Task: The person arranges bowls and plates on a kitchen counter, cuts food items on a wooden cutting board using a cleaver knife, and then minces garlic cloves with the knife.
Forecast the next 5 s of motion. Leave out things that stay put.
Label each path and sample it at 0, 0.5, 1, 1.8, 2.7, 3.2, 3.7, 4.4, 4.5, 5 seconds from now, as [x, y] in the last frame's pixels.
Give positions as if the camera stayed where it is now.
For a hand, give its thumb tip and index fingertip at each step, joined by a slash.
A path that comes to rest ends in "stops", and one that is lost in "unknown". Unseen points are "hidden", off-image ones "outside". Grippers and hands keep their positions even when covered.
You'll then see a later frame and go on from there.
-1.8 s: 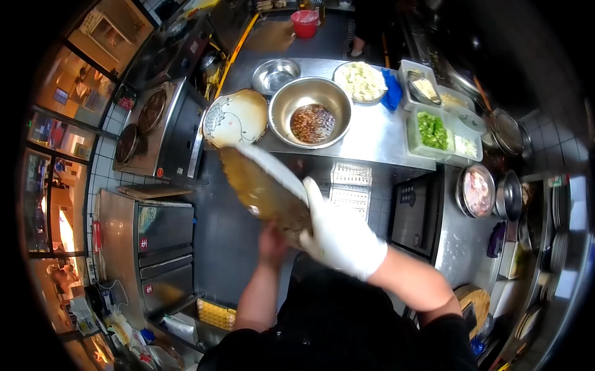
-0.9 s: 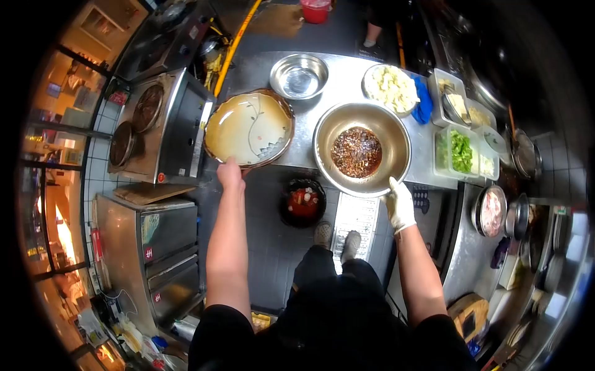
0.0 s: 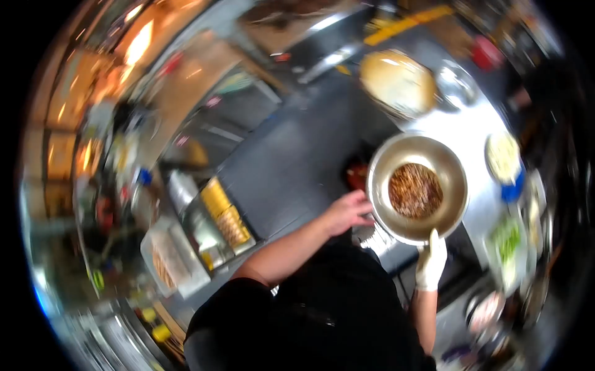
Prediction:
large steel bowl of chili sauce: [417, 189] [210, 117] hidden hidden hidden [169, 94] stops
steel bowl of raw meat: [486, 312] [486, 312] [486, 312] [486, 312] [487, 315] [475, 304] [470, 175] [464, 160] [466, 153] [461, 84]
empty steel bowl: [456, 84] [456, 84] [456, 84] [456, 84] [456, 84] [456, 84] [456, 84] [458, 84] [464, 79] [423, 86]
left hand: [371, 201]/[376, 197] [202, 147]/[203, 144] [204, 78]/[204, 77] [384, 288]/[395, 279] [486, 311]/[485, 309] [466, 301]/[467, 299] [450, 186]/[451, 182] [455, 97]/[450, 93] [459, 94]/[453, 89] [413, 104]/[401, 90]
right hand: [436, 232]/[428, 227] [333, 180]/[342, 162] [378, 289]/[395, 298] outside outside outside [465, 318]/[474, 313] [468, 183]/[467, 178] [471, 175]/[470, 171] [466, 103]/[464, 103]

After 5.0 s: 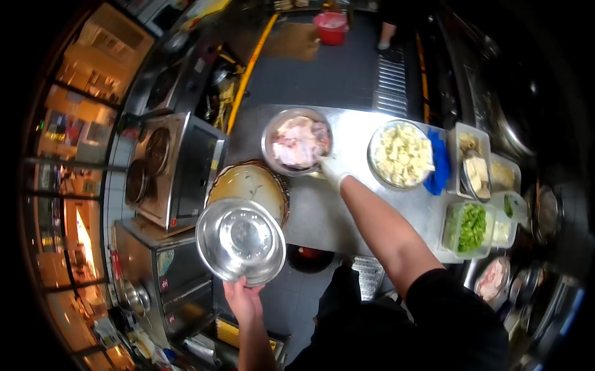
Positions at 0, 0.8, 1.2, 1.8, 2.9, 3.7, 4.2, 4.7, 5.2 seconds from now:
empty steel bowl: [241, 241] [500, 301] [533, 283] [526, 281] stops
cleaver with wooden handle: outside outside outside outside [474, 328] stops
left hand: [242, 276]/[231, 261] [489, 313]/[494, 301] [528, 291]/[529, 281] outside [453, 347]/[462, 342] [450, 282]/[442, 274] [409, 324]/[411, 310] [410, 331]/[413, 321] [402, 332]/[402, 323]
right hand: [316, 156]/[318, 153] [468, 370]/[472, 365] outside outside outside [494, 353]/[497, 349] [500, 350]/[498, 349] [502, 343]/[503, 344] [507, 344]/[508, 345]

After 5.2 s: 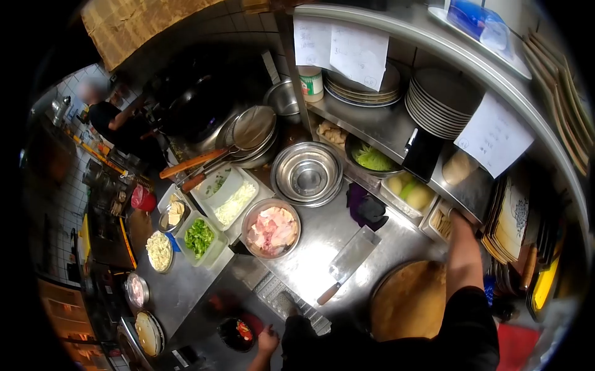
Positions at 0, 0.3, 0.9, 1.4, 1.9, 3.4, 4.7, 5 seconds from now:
bunch of beige tofu sheets: hidden hidden hidden hidden hidden [450, 225] [317, 312] [346, 294]
left hand: [275, 332]/[273, 326] [274, 330]/[272, 324] [273, 326]/[273, 320] [275, 327]/[276, 323] [279, 334]/[276, 326] [309, 305]/[307, 292] [323, 306]/[322, 298] [355, 301]/[353, 288]
right hand: [439, 194]/[450, 188] [439, 195]/[450, 189] [382, 207]/[383, 189] [306, 289]/[295, 267] [415, 180]/[418, 174] [459, 230]/[456, 224] [440, 211]/[438, 210] [453, 234]/[453, 232]

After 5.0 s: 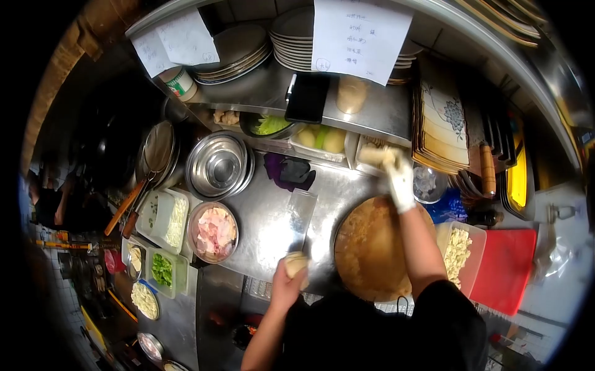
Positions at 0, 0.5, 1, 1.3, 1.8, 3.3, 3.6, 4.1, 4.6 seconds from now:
cleaver with wooden handle: [298, 223] [298, 223] [298, 223] [298, 223] [296, 226] [379, 234] [373, 236] [374, 232] [304, 218]
bunch of beige tofu sheets: [296, 265] [368, 253] [364, 255] [363, 257] [368, 244] [370, 243] stops
bunch of beige tofu sheets: [376, 156] [376, 249] [366, 256] [365, 258] [368, 244] [370, 243] stops
left hand: [306, 269]/[298, 257] [363, 264]/[369, 252] [361, 265]/[366, 242] [358, 265]/[360, 244] [300, 266]/[289, 252] [355, 275]/[355, 271] [352, 271]/[353, 267] [351, 267]/[351, 263] [306, 261]/[304, 254]
right hand: [382, 162]/[383, 160] [375, 254]/[371, 246] [367, 264]/[372, 243] [365, 265]/[372, 246] [375, 250]/[378, 244] [404, 225]/[400, 240] [397, 220]/[393, 233] [395, 227]/[401, 226] [375, 259]/[391, 231]

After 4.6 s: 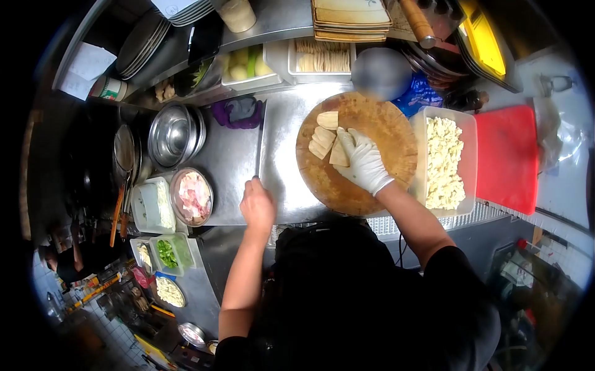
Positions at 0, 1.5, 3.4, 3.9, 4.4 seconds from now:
cleaver with wooden handle: [260, 148] [261, 164] stops
bunch of beige tofu sheets: [330, 146] [303, 164] hidden hidden hidden
bunch of beige tofu sheets: [330, 146] [315, 153] hidden hidden hidden
left hand: [266, 188]/[261, 181] [286, 184]/[277, 175] [240, 305]/[236, 300] [267, 308]/[266, 302] [280, 264]/[279, 261]
right hand: [339, 165]/[343, 129] [316, 153]/[304, 139] [259, 289]/[256, 277] [324, 216]/[308, 208] [368, 261]/[370, 258]

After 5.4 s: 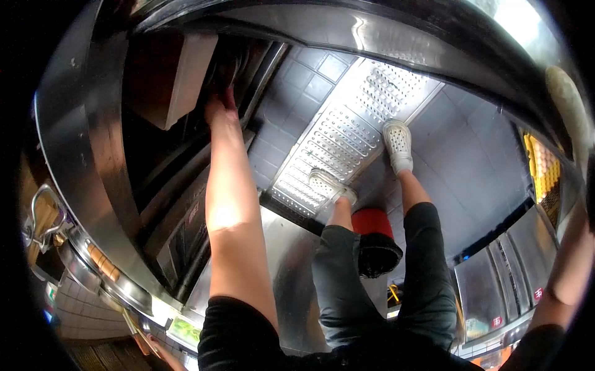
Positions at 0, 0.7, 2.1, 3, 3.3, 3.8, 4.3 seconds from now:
steel refrigerator door: [409, 51] hidden outside stops
steel bowl of green beans: hidden [269, 207] [228, 367] outside outside outside [230, 368]
left hand: [207, 90]/[212, 84] [285, 243]/[280, 234] [245, 367]/[245, 366] outside outside outside [222, 361]/[226, 358]
right hand: [396, 130]/[393, 127] [510, 156]/[525, 78] [302, 335]/[323, 297] [336, 291]/[334, 251] [325, 330]/[349, 293] [305, 330]/[315, 313] [327, 355]/[347, 326]

